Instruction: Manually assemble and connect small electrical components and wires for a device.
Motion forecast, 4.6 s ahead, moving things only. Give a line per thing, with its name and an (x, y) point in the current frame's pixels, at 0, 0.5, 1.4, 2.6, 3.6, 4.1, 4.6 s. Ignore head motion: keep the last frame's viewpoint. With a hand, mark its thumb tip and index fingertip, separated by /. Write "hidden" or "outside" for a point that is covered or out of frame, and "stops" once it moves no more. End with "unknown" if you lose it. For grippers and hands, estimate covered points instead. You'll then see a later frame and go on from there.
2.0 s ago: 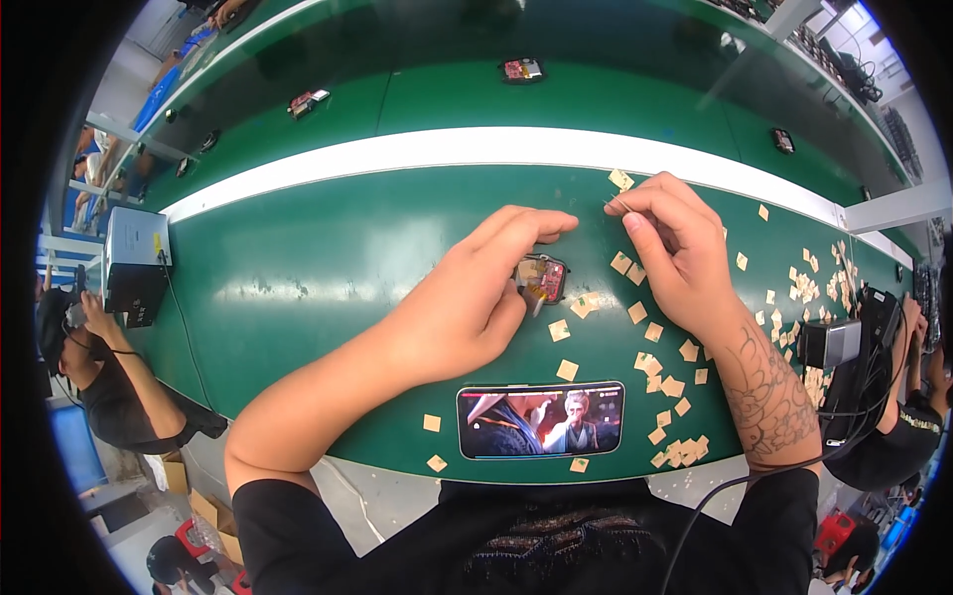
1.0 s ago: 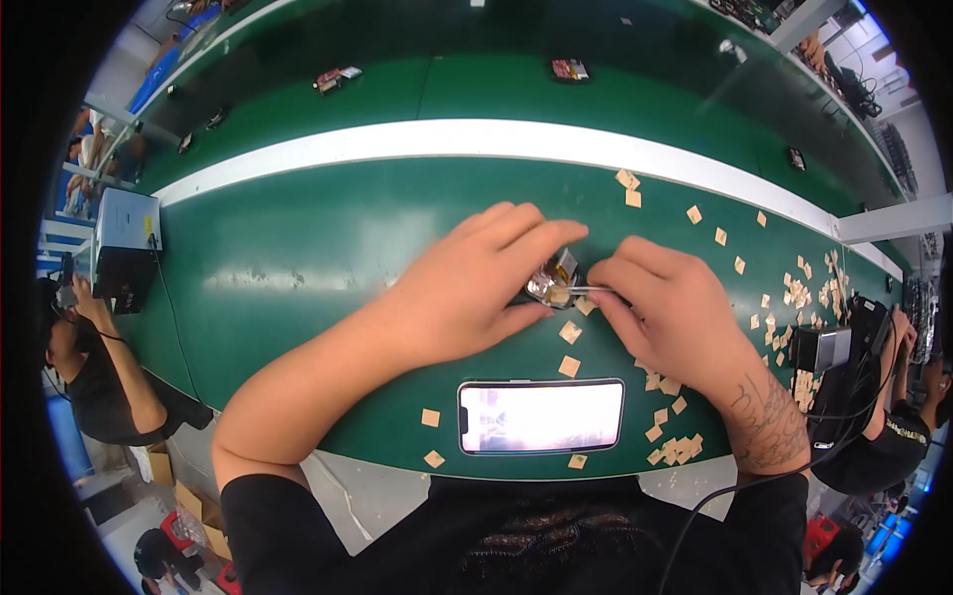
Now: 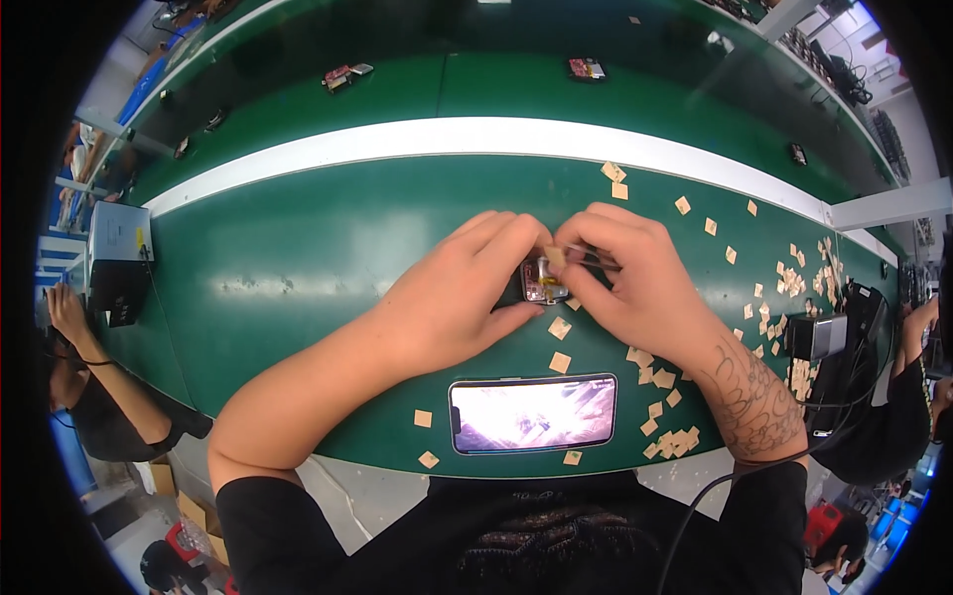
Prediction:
metal tweezers: (593, 259) (614, 257) (610, 275) (640, 249) (644, 256) (603, 279) (602, 287)
small black device with circuit board and battery: (543, 278) (545, 289) (548, 290) (554, 290) (554, 288) (551, 288) (546, 300)
tan square of backing paper: (555, 257) (575, 240) hidden hidden hidden hidden hidden
left hand: (529, 312)/(543, 256) (537, 310)/(545, 248) (542, 311)/(548, 244) (535, 315)/(560, 289) (530, 315)/(554, 290) (532, 314)/(547, 287) (540, 315)/(554, 277)
right hand: (560, 276)/(563, 250) (579, 259)/(576, 249) (561, 304)/(558, 270) (596, 280)/(586, 249) (604, 281)/(592, 261) (580, 288)/(573, 268) (578, 290)/(570, 271)

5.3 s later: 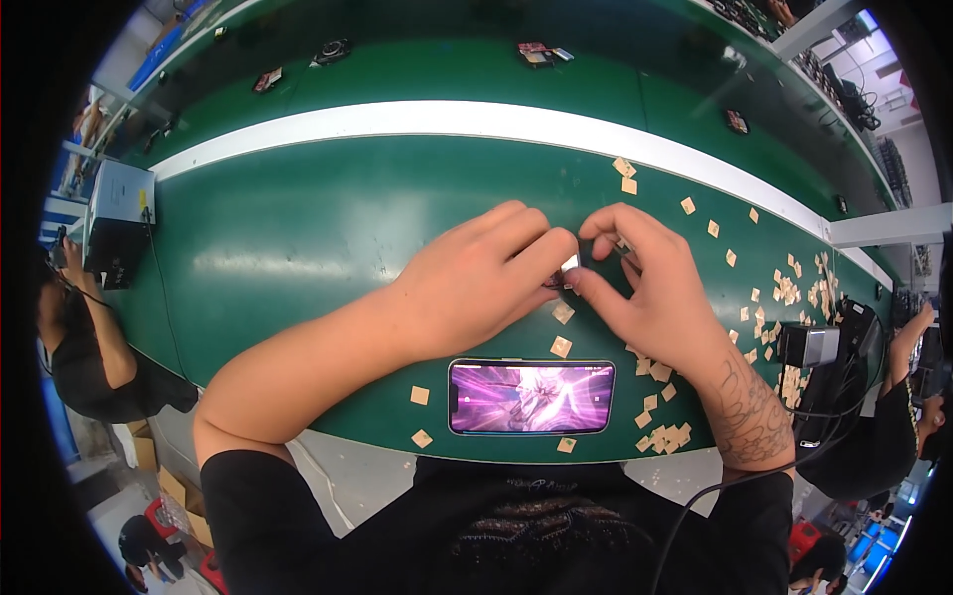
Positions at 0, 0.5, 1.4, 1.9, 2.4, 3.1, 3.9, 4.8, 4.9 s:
metal tweezers: (625, 250) (641, 245) (644, 223) (645, 211) (577, 252) (614, 255) (632, 251) (609, 263) (610, 261)
small black device with circuit board and battery: (564, 268) (570, 245) (557, 115) (549, 64) stops
small black device with circuit board and battery: (536, 55) (536, 55) (536, 55) (560, 209) (547, 241) (553, 255) (555, 257) stops
tan square of backing paper: hidden hidden hidden (560, 213) (559, 252) hidden hidden hidden hidden
left hand: (543, 295)/(563, 254) (554, 265)/(557, 242) (570, 63)/(578, 23) (567, 236)/(577, 170) (534, 270)/(564, 204) (539, 286)/(557, 228) (537, 292)/(556, 264) (539, 290)/(556, 254) (537, 289)/(556, 251)
right hand: (576, 275)/(582, 248) (575, 262)/(577, 246) (634, 183)/(621, 173) (633, 206)/(624, 189) (610, 275)/(603, 261) (595, 265)/(590, 241) (602, 273)/(594, 247) (577, 266)/(568, 242) (579, 267)/(570, 244)

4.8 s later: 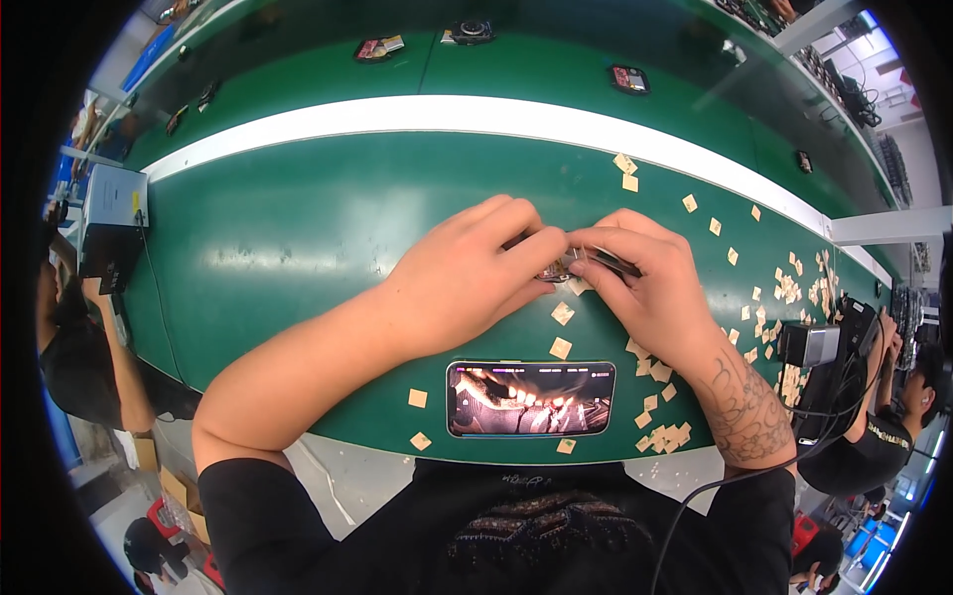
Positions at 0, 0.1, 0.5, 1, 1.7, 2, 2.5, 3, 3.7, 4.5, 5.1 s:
metal tweezers: (610, 262) (611, 260) (597, 257) (606, 252) (589, 282) (588, 284) (629, 242) (592, 276) (640, 247) hidden hidden
small black device with circuit board and battery: (557, 265) (558, 264) (553, 264) (558, 254) (561, 272) (571, 264) (573, 269) (568, 273) (593, 248) (646, 164) (680, 106)
small black device with circuit board and battery: (472, 31) (472, 31) (472, 31) (472, 31) (472, 31) (472, 31) (472, 31) (472, 31) (472, 31) (619, 54) (596, 206)
tan square of backing paper: hidden hidden (566, 255) (584, 247) (568, 288) (566, 289) (564, 283) (561, 276) (625, 219) hidden hidden
left hand: (539, 289)/(557, 253) (537, 288)/(557, 250) (543, 288)/(559, 249) (540, 282)/(560, 258) (539, 298)/(569, 271) (545, 297)/(563, 273) (546, 299)/(567, 275) (544, 296)/(560, 263) (559, 266)/(575, 226) (600, 66)/(622, 36) (557, 229)/(567, 195)
right hand: (578, 265)/(569, 241) (580, 265)/(571, 242) (580, 257)/(569, 241) (583, 264)/(579, 234) (585, 288)/(592, 266) (586, 289)/(591, 270) (606, 249)/(608, 234) (576, 292)/(580, 277) (587, 256)/(591, 237) (629, 181)/(624, 180) (644, 205)/(634, 187)

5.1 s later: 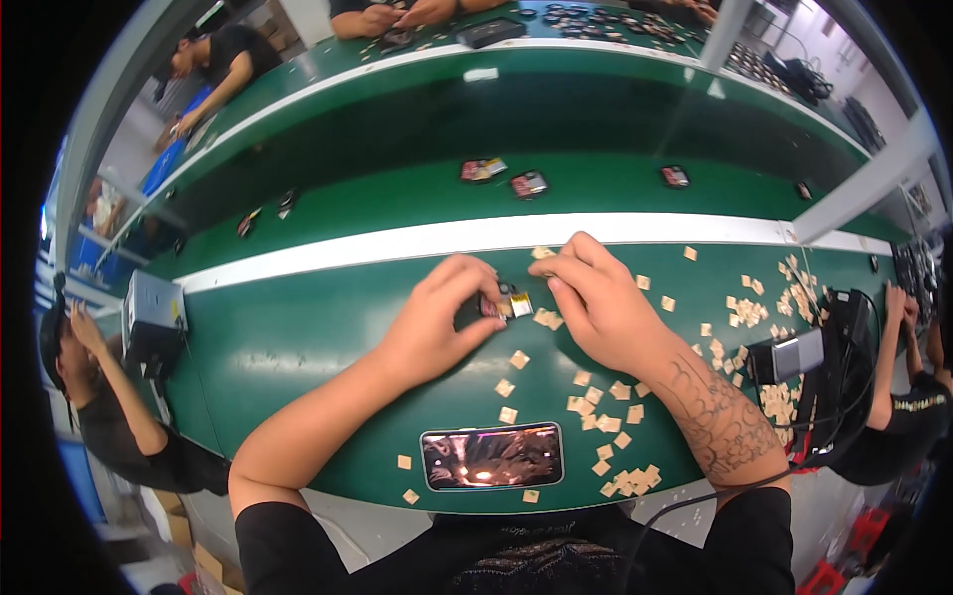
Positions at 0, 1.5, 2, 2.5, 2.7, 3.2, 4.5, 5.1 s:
metal tweezers: hidden (551, 323) (536, 341) (540, 333) (546, 331) (566, 296) (525, 310) (518, 328)
small black device with circuit board and battery: (497, 302) (445, 341) (444, 336) (434, 350) (429, 350) (442, 350) (502, 195) (502, 195)
small black device with circuit board and battery: (478, 170) (478, 170) (478, 170) (478, 170) (478, 170) (478, 170) (489, 311) (464, 325)
tan square of backing paper: hidden hidden (507, 329) (524, 333) (531, 326) (549, 284) hidden hidden
left hand: (496, 321)/(493, 293) (486, 354)/(494, 325) (482, 363)/(490, 339) (486, 362)/(489, 335) (488, 357)/(490, 327) (485, 361)/(492, 341) (502, 330)/(513, 277) (498, 351)/(509, 294)
right hand: (556, 285)/(543, 274) (525, 329)/(514, 312) (519, 338)/(505, 318) (518, 341)/(510, 322) (519, 335)/(510, 319) (526, 305)/(526, 295) (538, 315)/(527, 307) (540, 341)/(531, 326)

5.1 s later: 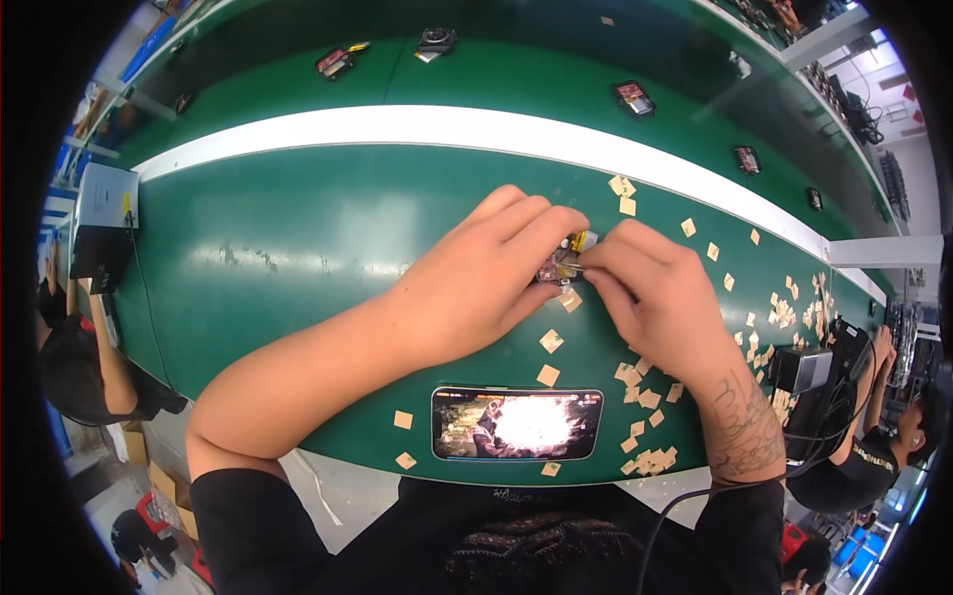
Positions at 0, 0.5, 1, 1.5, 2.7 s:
metal tweezers: (576, 268) (634, 261) (630, 267) (606, 276) (615, 266)
small black device with circuit board and battery: (560, 263) (559, 269) (562, 278) (555, 280) (568, 287)
left hand: (545, 290)/(585, 226) (540, 289)/(571, 223) (535, 299)/(561, 273) (534, 298)/(552, 275) (540, 299)/(565, 262)
right hand: (600, 289)/(595, 270) (604, 272)/(601, 245) (599, 277)/(594, 253) (594, 281)/(583, 256) (585, 277)/(581, 253)

